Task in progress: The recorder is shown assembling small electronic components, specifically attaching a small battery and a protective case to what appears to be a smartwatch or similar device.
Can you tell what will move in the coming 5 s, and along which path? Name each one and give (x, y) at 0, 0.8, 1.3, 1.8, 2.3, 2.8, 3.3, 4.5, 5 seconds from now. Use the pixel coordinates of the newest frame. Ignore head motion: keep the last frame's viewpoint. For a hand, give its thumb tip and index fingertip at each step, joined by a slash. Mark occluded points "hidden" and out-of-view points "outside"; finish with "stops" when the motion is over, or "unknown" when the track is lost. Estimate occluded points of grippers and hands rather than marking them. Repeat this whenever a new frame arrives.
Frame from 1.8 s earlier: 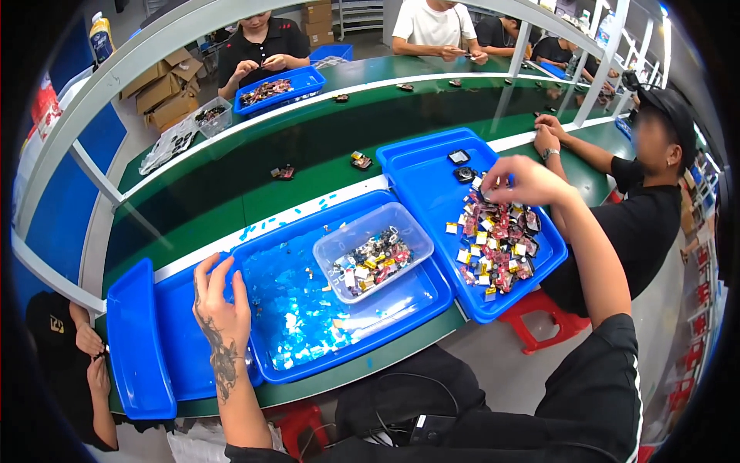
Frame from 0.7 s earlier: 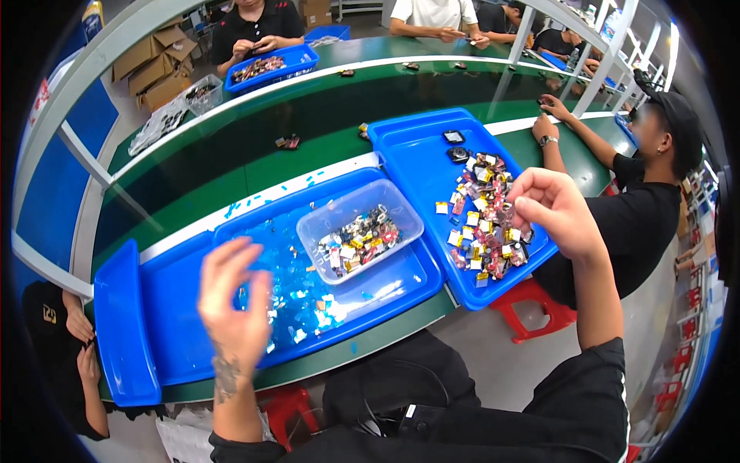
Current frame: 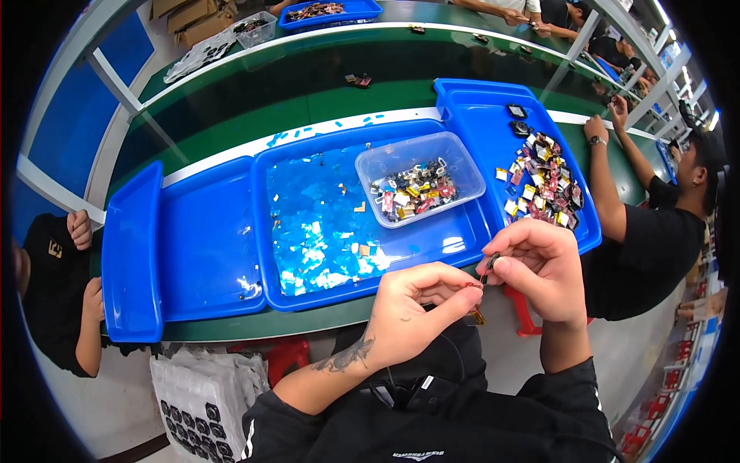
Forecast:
red circuit board with wired battery: (482, 285) (447, 310) (441, 312) (449, 336) (433, 340) (444, 320) hidden (338, 345) (337, 351)
left hand: (475, 294)/(475, 285) (452, 302)/(428, 295) (451, 305)/(429, 310) (457, 315)/(415, 295) (454, 330)/(440, 314) (440, 323)/(432, 307) (388, 364)/(380, 358) (343, 350)/(335, 344) (335, 351)/(328, 344)
right hand: (498, 265)/(489, 246) (477, 341)/(485, 336) (461, 341)/(483, 335) (468, 361)/(471, 365) (452, 372)/(445, 378) (454, 341)/(467, 327) (390, 354)/(388, 348) (341, 347)/(335, 334) (435, 178)/(430, 175)

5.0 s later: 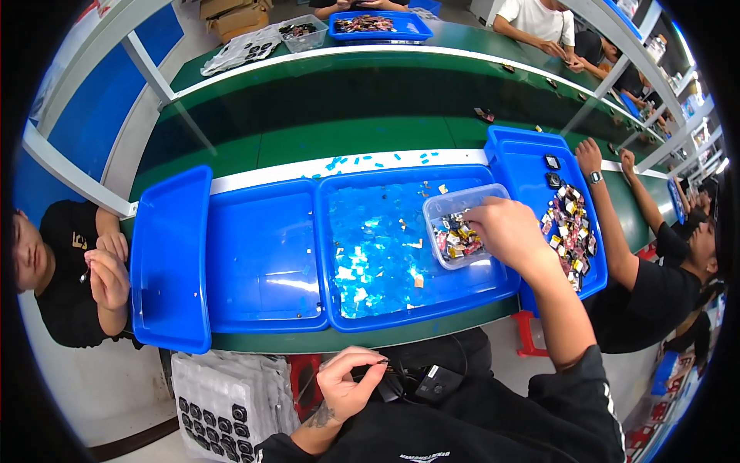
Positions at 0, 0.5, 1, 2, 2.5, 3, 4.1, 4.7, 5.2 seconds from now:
red circuit board with wired battery: (386, 365) (390, 369) (391, 371) (358, 365) (396, 335) (441, 331) (488, 358) (504, 358) (522, 328)
black smartwatch case with attached board and battery: (553, 181) (553, 181) (553, 181) (553, 181) (553, 181) (553, 181) (560, 182) (542, 175) (517, 256)
left hand: (384, 365)/(380, 358) (385, 369)/(381, 362) (385, 373)/(380, 369) (350, 360)/(352, 352) (397, 339)/(392, 333) (432, 339)/(432, 332) (548, 188)/(552, 173) (540, 175)/(535, 172) (521, 259)/(518, 256)
right hand: (483, 220)/(478, 216) (466, 217)/(466, 216) (445, 195)/(444, 192) (274, 204)/(263, 203) (404, 338)/(399, 330) (446, 341)/(441, 324) (493, 358)/(489, 351) (507, 359)/(504, 350) (523, 329)/(527, 320)

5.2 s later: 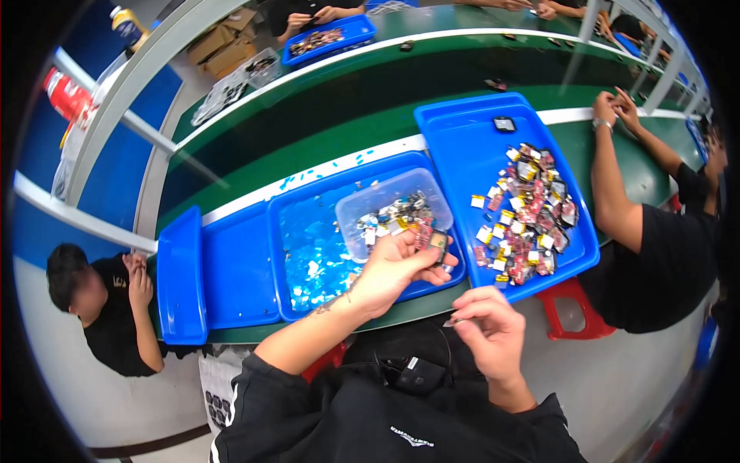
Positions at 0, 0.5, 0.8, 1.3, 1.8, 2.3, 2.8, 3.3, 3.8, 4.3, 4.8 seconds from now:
red circuit board with wired battery: (451, 323) (461, 304) (467, 291) (477, 268) (481, 285) hidden hidden hidden (469, 297) (459, 304) (468, 304)
black smartwatch case with attached board and battery: (437, 244) (427, 272) (430, 273) (430, 276) (424, 277) (426, 278) (425, 276) (418, 273) (413, 281) (403, 285) (406, 291)
left hand: (440, 247)/(447, 243) (435, 276)/(444, 256) (433, 277)/(443, 258) (428, 285)/(434, 259) (422, 287)/(427, 254) (431, 307)/(433, 256) (426, 304)/(425, 256) (422, 301)/(417, 254) (418, 309)/(412, 263) (403, 295)/(406, 271) (406, 300)/(407, 272)
right hand: (454, 324)/(455, 314) (442, 281)/(442, 272) (455, 277)/(454, 265) (479, 262)/(474, 247) (446, 282)/(450, 268) (445, 304)/(441, 297) (449, 304)/(445, 301) (447, 308)/(456, 295) (437, 297)/(441, 295) (428, 305)/(432, 296) (437, 300)/(440, 293)

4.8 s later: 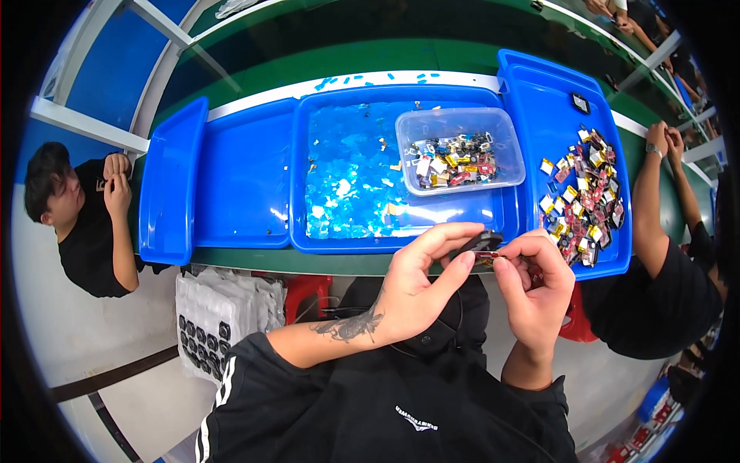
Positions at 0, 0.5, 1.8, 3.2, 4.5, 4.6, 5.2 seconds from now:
black smartwatch case with attached board and battery: (480, 245) (467, 225) (436, 243) (406, 225) (423, 233) (422, 231) (428, 234)
left hand: (468, 254)/(473, 221) (448, 235)/(463, 211) (430, 274)/(435, 264) (414, 252)/(417, 242) (416, 257)/(421, 238) (416, 255)/(420, 239) (423, 256)/(425, 243)
right hand: (498, 262)/(507, 256) (492, 274)/(477, 258) (472, 255)/(462, 243) (436, 248)/(438, 246) (426, 259)/(439, 259) (426, 260)/(439, 259) (451, 257)/(456, 247)

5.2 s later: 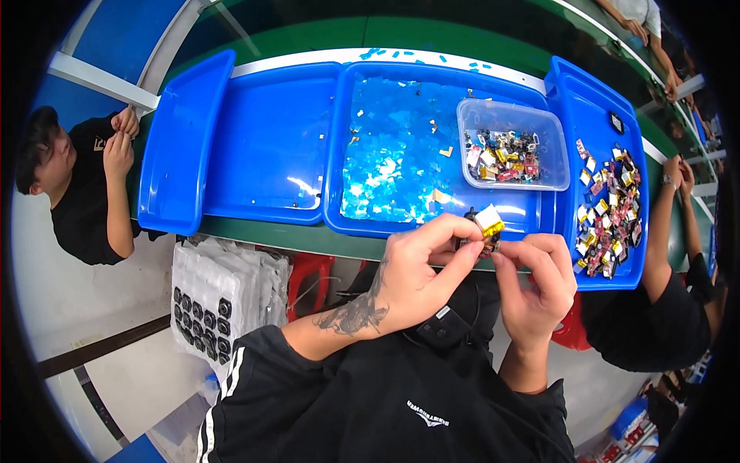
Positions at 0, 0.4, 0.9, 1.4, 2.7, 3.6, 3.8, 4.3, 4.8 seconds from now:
black smartwatch case with attached board and battery: (480, 228) (483, 244) (486, 261) (497, 262) (497, 286) (511, 304) stops
left hand: (473, 250)/(476, 237) (477, 274)/(476, 256) (472, 288)/(468, 277) (489, 290)/(484, 280) (482, 310)/(490, 306) (461, 328)/(476, 318) (461, 329)/(476, 318) (457, 330)/(472, 322) (462, 312)/(465, 306)
right hand: (497, 254)/(508, 244) (495, 263)/(506, 259) (487, 277)/(512, 277) (501, 292)/(527, 281) (485, 323)/(505, 303) (477, 334)/(506, 322) (477, 336)/(506, 322) (473, 339)/(505, 329) (486, 328)/(500, 322)

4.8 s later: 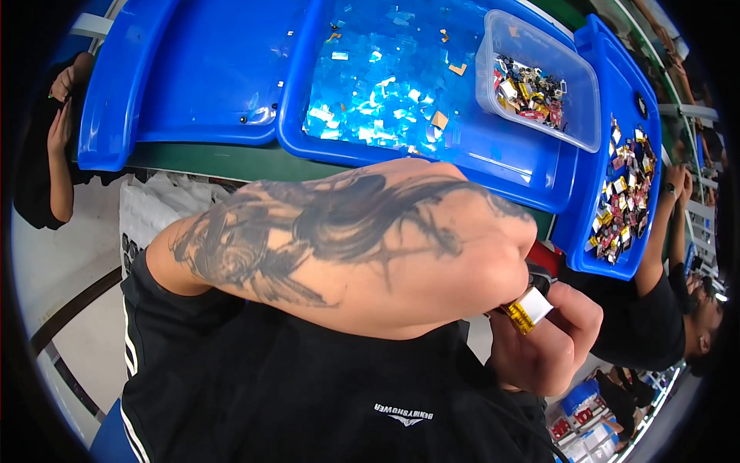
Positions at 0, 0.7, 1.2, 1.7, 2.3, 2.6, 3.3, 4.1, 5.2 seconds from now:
black smartwatch case with attached board and battery: (535, 289) (541, 287) (543, 286) (531, 279) (533, 272) (537, 264) (531, 252) (528, 268) (518, 286)
left hand: (471, 290)/(479, 283) (479, 296)/(488, 292) (475, 298)/(488, 288) (474, 296)/(489, 288) (477, 292)/(499, 287) (488, 290)/(515, 276) (486, 281)/(506, 271) (488, 298)/(505, 262) (477, 309)/(494, 258)
right hand: (490, 308)/(518, 309) (485, 306)/(516, 309) (486, 302)/(531, 310) (484, 301)/(516, 300) (483, 291)/(520, 291) (491, 286)/(532, 287) (488, 289)/(524, 285) (481, 294)/(505, 292) (477, 303)/(505, 303)

